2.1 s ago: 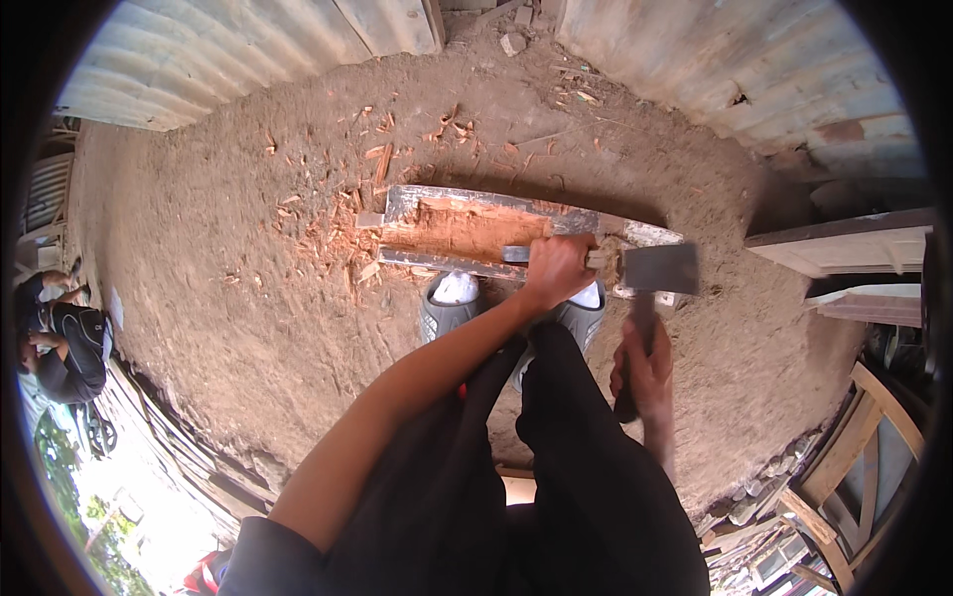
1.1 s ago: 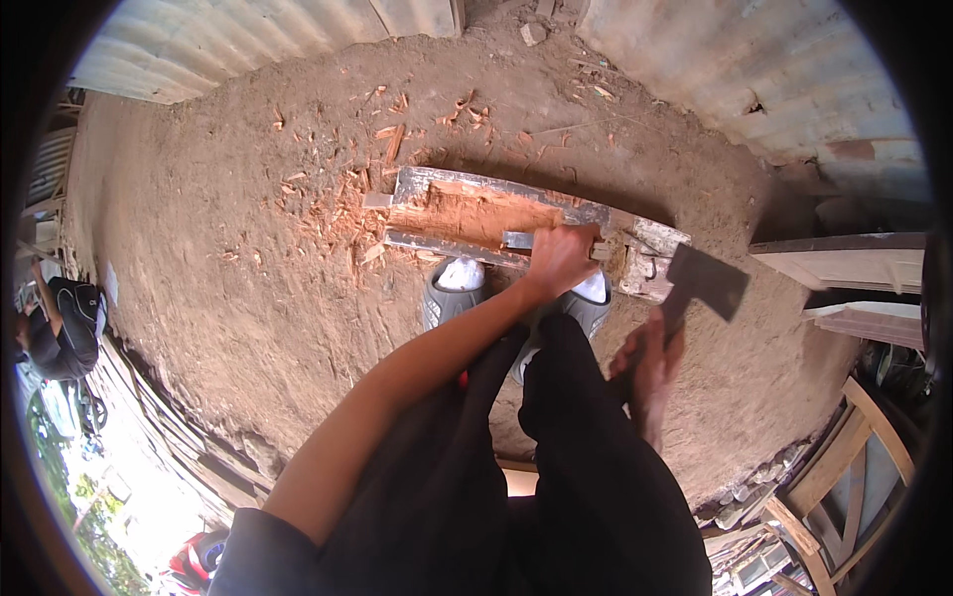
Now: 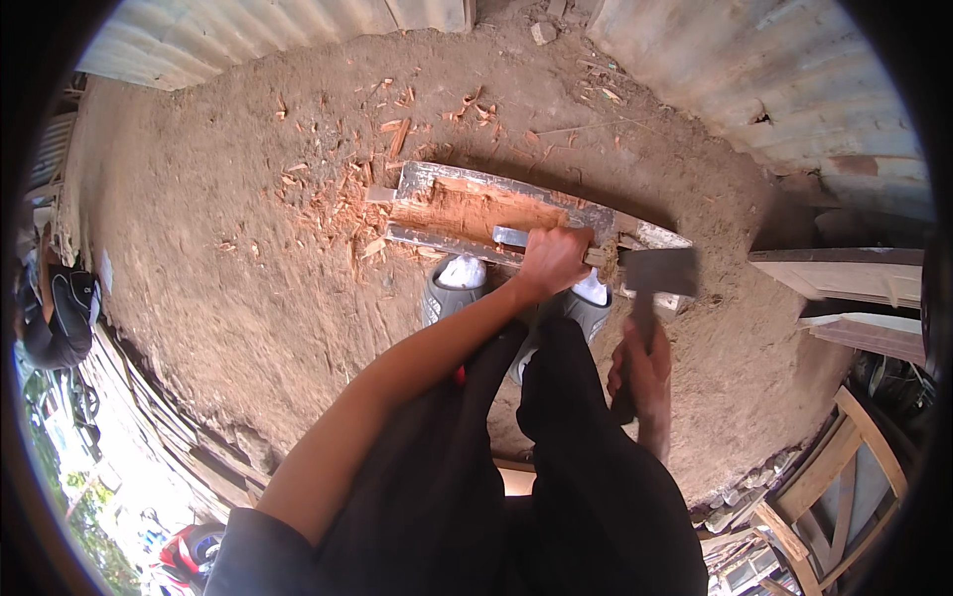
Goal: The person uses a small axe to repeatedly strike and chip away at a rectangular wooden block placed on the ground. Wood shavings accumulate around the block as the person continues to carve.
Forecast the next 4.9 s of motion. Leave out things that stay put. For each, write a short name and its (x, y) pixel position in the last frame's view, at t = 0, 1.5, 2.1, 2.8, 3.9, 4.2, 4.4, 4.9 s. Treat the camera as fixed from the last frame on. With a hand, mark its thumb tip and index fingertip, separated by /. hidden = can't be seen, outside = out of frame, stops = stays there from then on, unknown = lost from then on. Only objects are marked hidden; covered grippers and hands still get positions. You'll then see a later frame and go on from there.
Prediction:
small axe with dark handle: (645, 295) (663, 299) (649, 298) (668, 300) (703, 309) (664, 290) (656, 293) (643, 288)
right hand: (628, 322)/(626, 324) (648, 320)/(644, 321) (636, 318)/(629, 322) (649, 323)/(641, 318) (675, 326)/(665, 323) (653, 316)/(646, 313) (634, 312)/(630, 308) (629, 309)/(628, 313)

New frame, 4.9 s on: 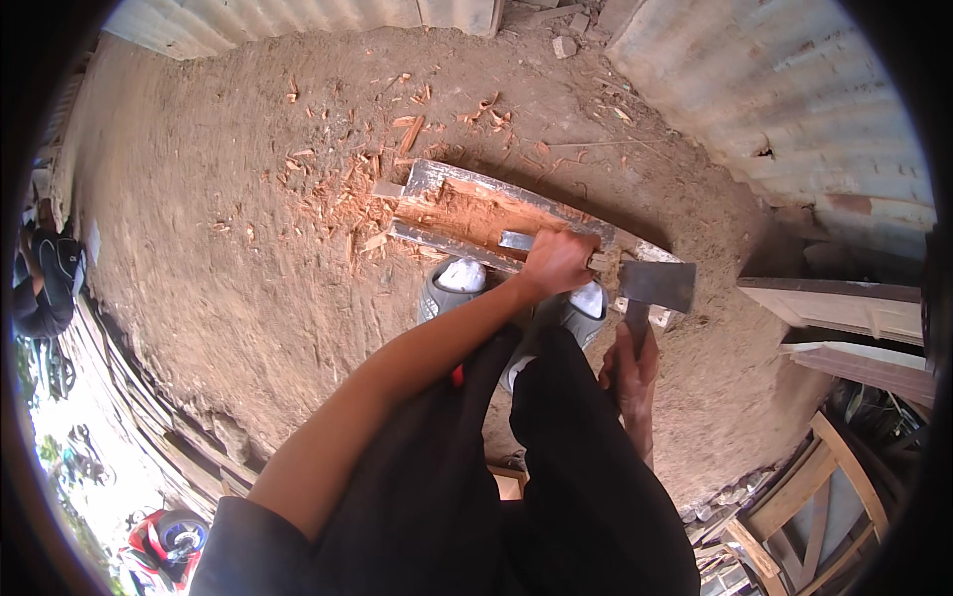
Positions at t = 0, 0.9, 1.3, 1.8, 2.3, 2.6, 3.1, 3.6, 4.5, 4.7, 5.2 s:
small axe with dark handle: (639, 305) (661, 312) (692, 311) (640, 310) (667, 319) (644, 313) (670, 318) (682, 326) (671, 303) (630, 304) (678, 317)
right hand: (625, 325)/(622, 328) (642, 332)/(637, 329) (682, 336)/(665, 328) (625, 336)/(628, 329) (653, 340)/(648, 336) (630, 337)/(630, 336) (658, 334)/(646, 334) (669, 342)/(655, 337) (658, 325)/(648, 329) (621, 324)/(617, 330) (669, 336)/(654, 330)

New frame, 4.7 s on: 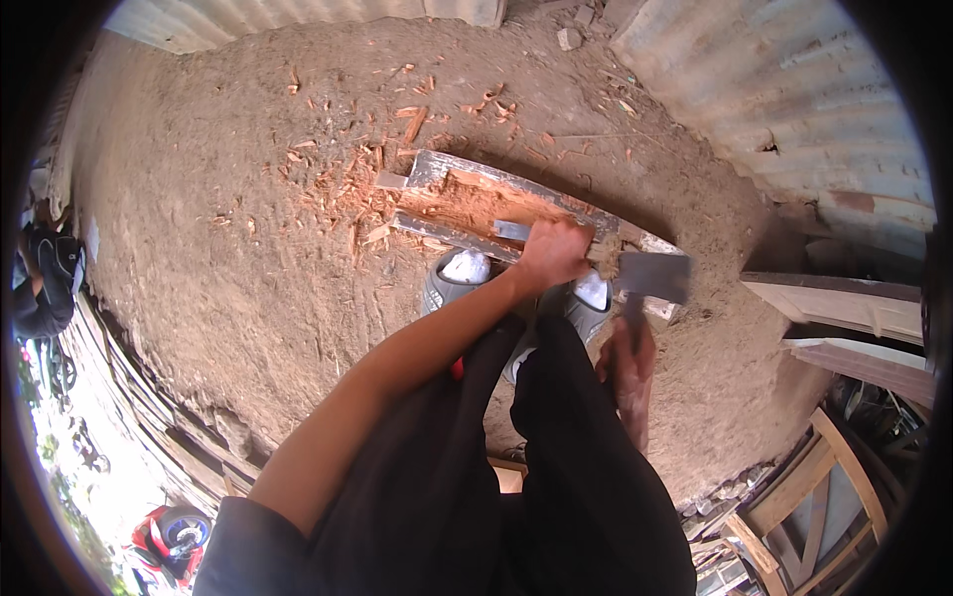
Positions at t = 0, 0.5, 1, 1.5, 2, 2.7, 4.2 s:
small axe with dark handle: (636, 297) (684, 310) (676, 316) (676, 322) (654, 327) (649, 316) (673, 332)
chisel with frayed wooden handle: (524, 232) (533, 227) (553, 237) (554, 237) (552, 232) (546, 231) (554, 228)
left hand: (578, 257)/(577, 244) (583, 275)/(588, 257) (600, 291)/(613, 271) (598, 285)/(613, 270) (603, 272)/(614, 250) (595, 269)/(605, 250) (603, 267)/(618, 245)
right hand: (627, 316)/(622, 322) (675, 329)/(660, 323) (668, 338)/(653, 334) (640, 340)/(651, 329) (627, 355)/(642, 339) (624, 346)/(637, 328) (636, 344)/(654, 331)

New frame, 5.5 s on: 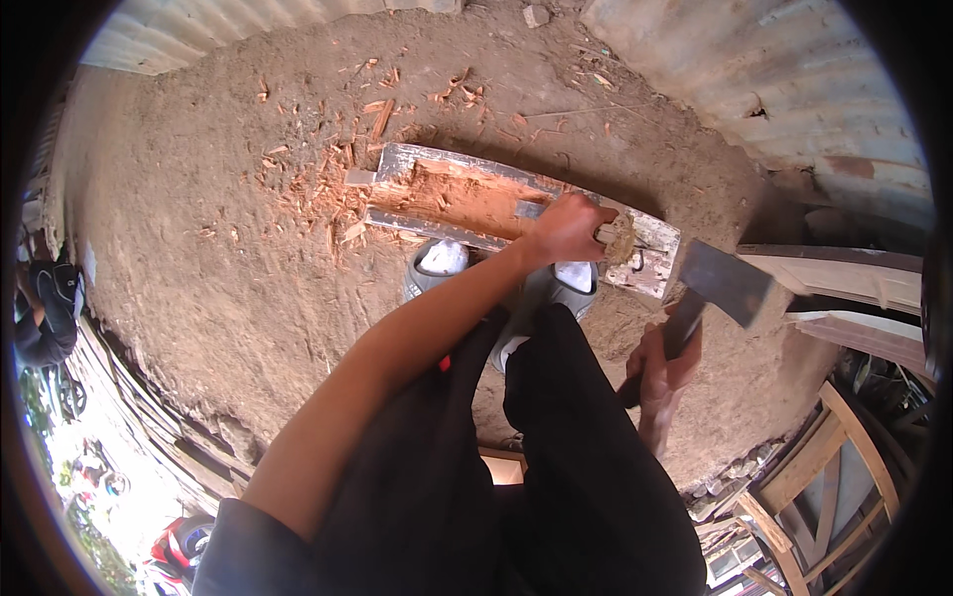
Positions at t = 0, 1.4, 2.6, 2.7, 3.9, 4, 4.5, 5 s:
small axe with dark handle: (694, 301) (691, 309) (648, 269) (649, 266) (655, 264) (680, 270) (653, 265) (681, 275)
chisel with frayed wooden handle: (538, 212) (522, 204) (534, 205) (532, 206) (522, 200) stops
left hand: (596, 243)/(606, 223) (576, 239)/(586, 222) (595, 239)/(601, 222) (593, 240)/(599, 223) (595, 222)/(599, 205) (597, 224)/(602, 206) (595, 227)/(599, 208) (587, 233)/(596, 213)
right hand: (650, 327)/(666, 308) (649, 328)/(665, 313) (629, 306)/(644, 287) (631, 307)/(644, 287) (624, 308)/(641, 286) (624, 306)/(641, 285) stops

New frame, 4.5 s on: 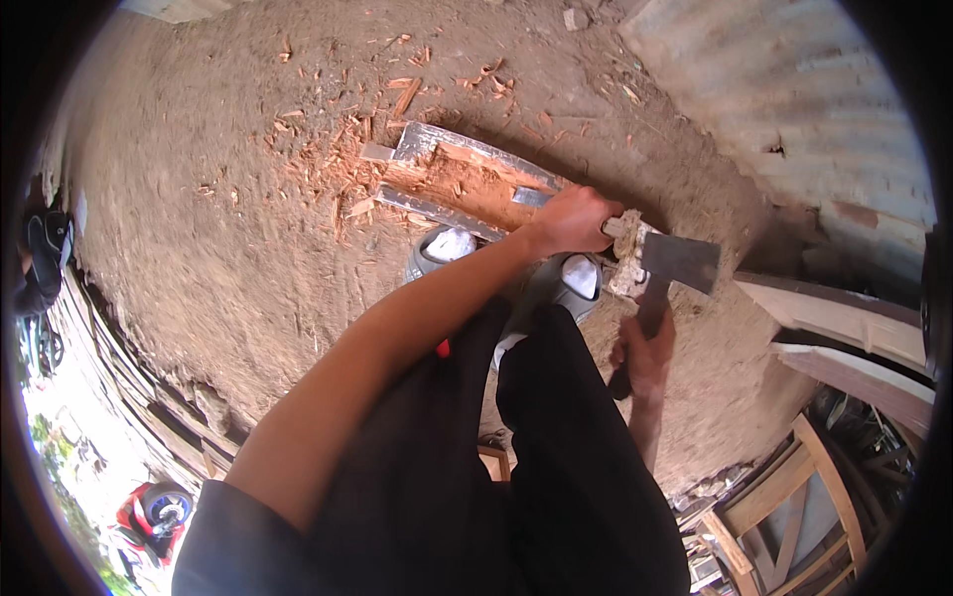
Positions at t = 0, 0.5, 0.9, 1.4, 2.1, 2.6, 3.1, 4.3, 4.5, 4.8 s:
small axe with dark handle: (660, 282) (686, 295) (693, 296) (660, 292) (678, 297) (648, 292) (679, 299) (666, 295) (638, 289) (680, 304)
chisel with frayed wooden handle: (539, 200) (541, 200) (527, 189) (538, 203) (536, 203) (535, 203) (537, 201) (534, 199) (517, 194) (535, 210)
left hand: (607, 236)/(613, 218) (598, 240)/(610, 222) (600, 222)/(607, 202) (595, 242)/(609, 223) (594, 242)/(608, 223) (595, 240)/(608, 220) (595, 240)/(606, 222) (593, 237)/(603, 216) (571, 238)/(580, 221) (585, 256)/(596, 238)
right hand: (633, 317)/(648, 301) (630, 312)/(646, 296) (649, 330)/(666, 311) (625, 333)/(644, 312) (631, 325)/(650, 308) (626, 325)/(641, 309) (627, 326)/(644, 308) (620, 321)/(639, 304) (611, 329)/(627, 307) (636, 343)/(654, 321)

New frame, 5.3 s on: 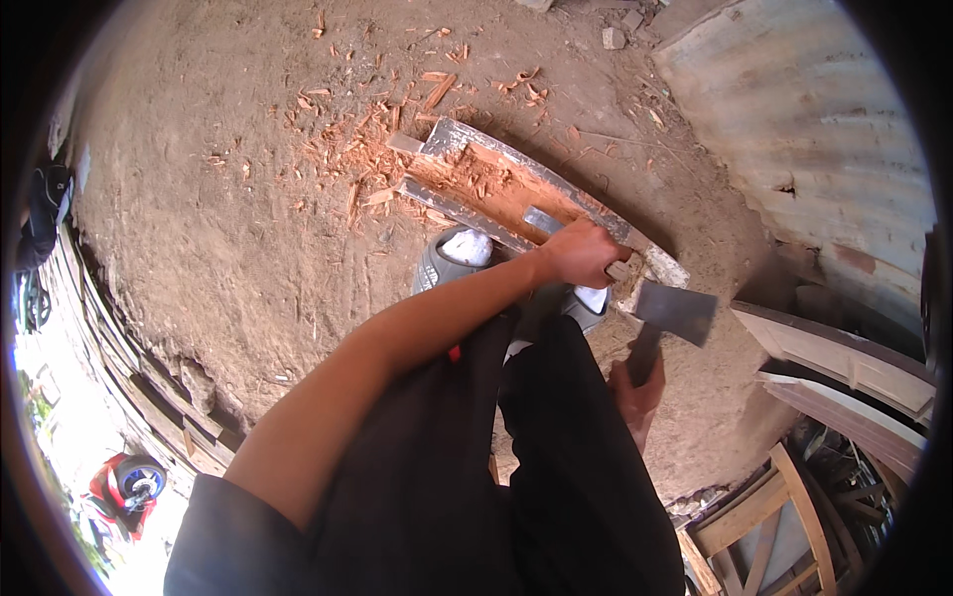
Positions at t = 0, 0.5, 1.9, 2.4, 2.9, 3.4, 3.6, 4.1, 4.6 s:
small axe with dark handle: (652, 328) (670, 343) (678, 351) (646, 332) (666, 342) (649, 324) (647, 324) (640, 323) (698, 354)
chisel with frayed wooden handle: (552, 225) (553, 223) (550, 227) (545, 223) (549, 221) (544, 222) (547, 222) (536, 215) (557, 231)
left hand: (603, 275)/(615, 258) (599, 270)/(611, 257) (601, 274)/(611, 256) (594, 273)/(606, 259) (598, 267)/(604, 252) (596, 267)/(602, 251) (597, 269)/(604, 253) (586, 265)/(590, 249) (603, 282)/(614, 266)
right hand: (623, 360)/(641, 341) (625, 354)/(643, 338) (630, 362)/(650, 348) (619, 359)/(633, 345) (622, 356)/(638, 342) (618, 355)/(631, 341) (611, 352)/(625, 339) (611, 355)/(625, 338) (650, 380)/(668, 364)

